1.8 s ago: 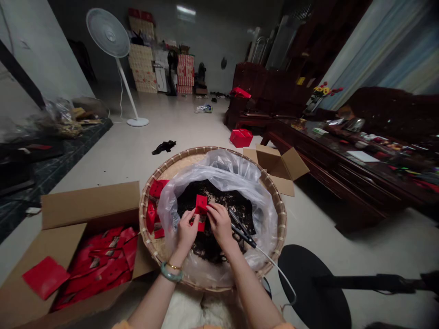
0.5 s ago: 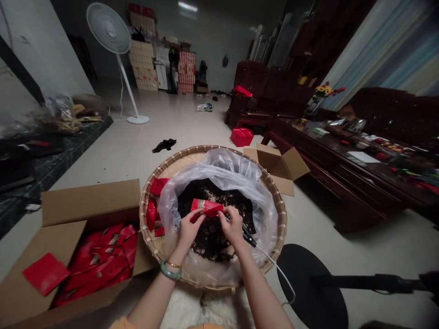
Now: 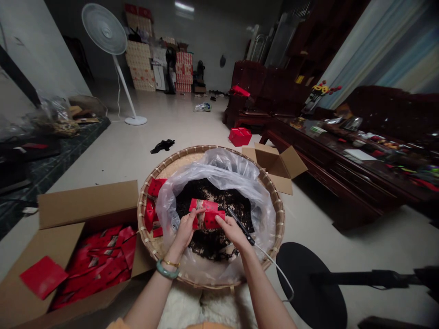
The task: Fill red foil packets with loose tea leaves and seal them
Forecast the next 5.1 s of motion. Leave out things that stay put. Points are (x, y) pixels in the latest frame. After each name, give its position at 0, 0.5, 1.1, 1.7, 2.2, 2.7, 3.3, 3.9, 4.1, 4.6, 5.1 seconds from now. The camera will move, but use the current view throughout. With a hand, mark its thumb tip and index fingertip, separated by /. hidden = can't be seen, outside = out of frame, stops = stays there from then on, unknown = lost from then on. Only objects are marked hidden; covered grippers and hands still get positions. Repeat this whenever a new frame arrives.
red foil packet: (211, 219) (209, 214) (195, 210) (188, 212) (183, 212) (184, 213) (188, 212) (198, 215) (198, 215) (200, 216) (201, 218)
red foil packet: (199, 206) (199, 206) (208, 207) (198, 196) (192, 195) stops
left hand: (195, 209)/(205, 208) (212, 223)/(203, 202) (199, 215)/(191, 202) (196, 213)/(183, 204) (193, 213)/(178, 207) (193, 213)/(180, 207) (196, 214)/(182, 206) (205, 218)/(195, 207) (205, 218)/(196, 207) (206, 220)/(199, 209) (207, 223)/(201, 210)
right hand: (216, 217)/(208, 220) (218, 216)/(209, 219) (209, 214)/(211, 198) (205, 204)/(207, 193) (189, 227)/(194, 204) (187, 229)/(189, 214) (215, 198)/(212, 203) (227, 197)/(220, 198) (223, 196)/(221, 197) (234, 196)/(226, 194) (227, 195)/(214, 193)

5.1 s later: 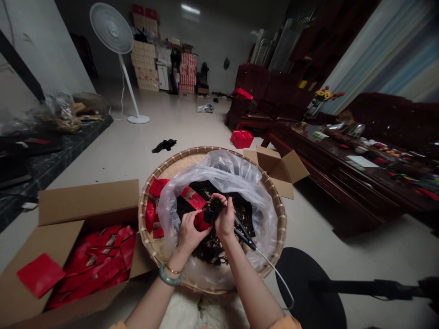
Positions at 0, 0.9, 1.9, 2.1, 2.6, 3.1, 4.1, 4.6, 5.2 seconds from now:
red foil packet: (202, 220) (198, 220) (214, 224) (218, 226) (218, 225) (206, 240) (205, 234) (207, 242) (204, 242)
black corded heat sealer: (244, 235) (244, 235) (244, 235) (244, 235) (244, 235) (244, 235) (231, 221) (221, 221) (212, 220)
left hand: (208, 225)/(202, 212) (207, 225)/(196, 206) (216, 238)/(215, 232) (217, 244)/(218, 236) (217, 242)/(218, 235) (210, 222)/(210, 228) (213, 229)/(210, 224) (217, 240)/(214, 232) (205, 216)/(208, 219)
right hand: (230, 198)/(216, 196) (202, 229)/(200, 220) (222, 211)/(223, 212) (217, 216)/(220, 218) (219, 217)/(221, 213) (215, 221)/(216, 226) (232, 228)/(234, 212) (218, 228)/(216, 217) (212, 226)/(210, 219)

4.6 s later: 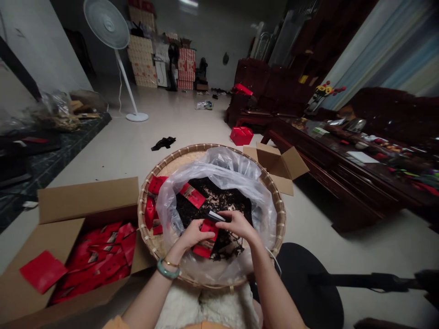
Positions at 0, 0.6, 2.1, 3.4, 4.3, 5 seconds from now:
black corded heat sealer: (219, 218) (211, 217) (210, 217) (213, 218) (211, 221) (230, 216)
left hand: (215, 236)/(213, 228) (204, 213)/(207, 216) (203, 213)/(204, 218) (207, 216)/(208, 217) (207, 219)/(207, 218) (204, 217)/(204, 217)
right hand: (217, 225)/(215, 214) (211, 223)/(209, 215) (208, 222)/(206, 218) (211, 223)/(209, 217) (208, 225)/(207, 218) (225, 216)/(229, 208)

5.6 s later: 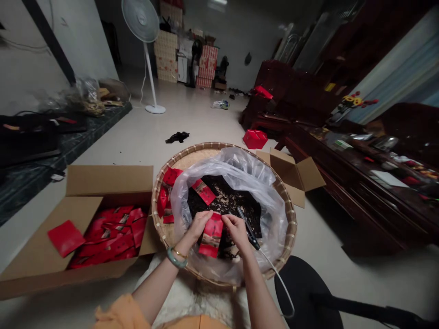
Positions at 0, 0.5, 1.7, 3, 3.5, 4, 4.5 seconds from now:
red foil packet: (211, 235) (141, 202) hidden hidden hidden hidden hidden
red foil packet: (204, 191) (204, 191) (197, 195) (218, 212) (220, 214) (221, 218) (215, 210)
left hand: (215, 211)/(217, 217) (203, 204)/(208, 203) (200, 205)/(194, 198) (213, 213)/(213, 212) (209, 206)/(214, 208) (210, 206)/(216, 207) (213, 216)/(221, 201)
right hand: (223, 217)/(220, 222) (203, 190)/(202, 179) (202, 203)/(207, 191) (231, 210)/(230, 211) (226, 220)/(226, 214) (230, 217)/(219, 215) (226, 202)/(211, 204)

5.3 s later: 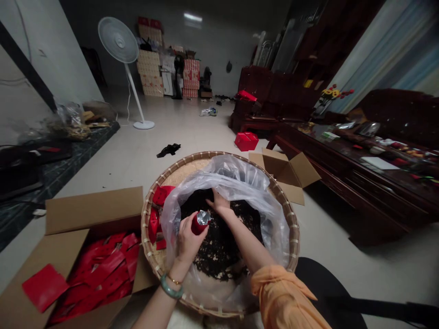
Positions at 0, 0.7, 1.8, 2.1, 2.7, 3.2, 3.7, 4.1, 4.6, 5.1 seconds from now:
red foil packet: (200, 222) (198, 222) (205, 228) (206, 228) (202, 228) (202, 229) (199, 230) (207, 234) (211, 240) (210, 250)
left hand: (204, 225)/(197, 212) (204, 225)/(195, 212) (209, 231)/(205, 217) (210, 232)/(205, 218) (208, 230)/(200, 217) (209, 230)/(198, 216) (209, 232)/(196, 215) (214, 235)/(203, 215) (211, 231)/(206, 228) (212, 231)/(210, 232)
right hand: (207, 199)/(213, 187) (216, 200)/(215, 199) (239, 204)/(231, 203) (235, 204)/(221, 202) (233, 203)/(224, 197) (210, 220)/(205, 217) (203, 235)/(203, 225) (214, 228)/(211, 225) (215, 227)/(215, 225) (214, 231)/(213, 230)

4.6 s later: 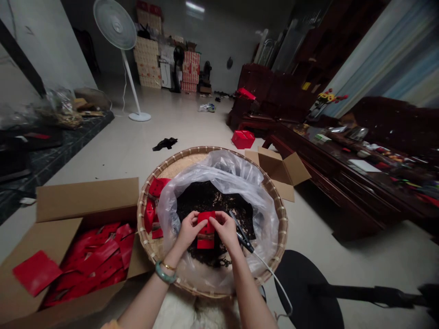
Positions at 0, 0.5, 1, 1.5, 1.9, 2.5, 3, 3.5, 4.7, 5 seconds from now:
red foil packet: (206, 229) (205, 238) (206, 237) (204, 230) (205, 231) (208, 231) (206, 230) (209, 227) (210, 227) (209, 223)
black corded heat sealer: (243, 236) (243, 236) (243, 236) (214, 227) (214, 225) (217, 230) (236, 233) (216, 221) (241, 238) (247, 242)
left hand: (207, 220)/(202, 218) (207, 221)/(205, 222) (210, 226)/(209, 223) (210, 232)/(212, 223) (208, 234)/(211, 222) (215, 241)/(215, 226) (215, 237)/(212, 226) (214, 235)/(210, 228) (211, 226)/(212, 221) (214, 235)/(212, 221)
right hand: (210, 217)/(211, 215) (209, 221)/(208, 220) (211, 218)/(210, 219) (215, 229)/(213, 228) (215, 231)/(212, 226) (218, 232)/(215, 231) (223, 211)/(219, 207) (212, 237)/(214, 226) (216, 218)/(218, 202) (210, 224)/(212, 222)

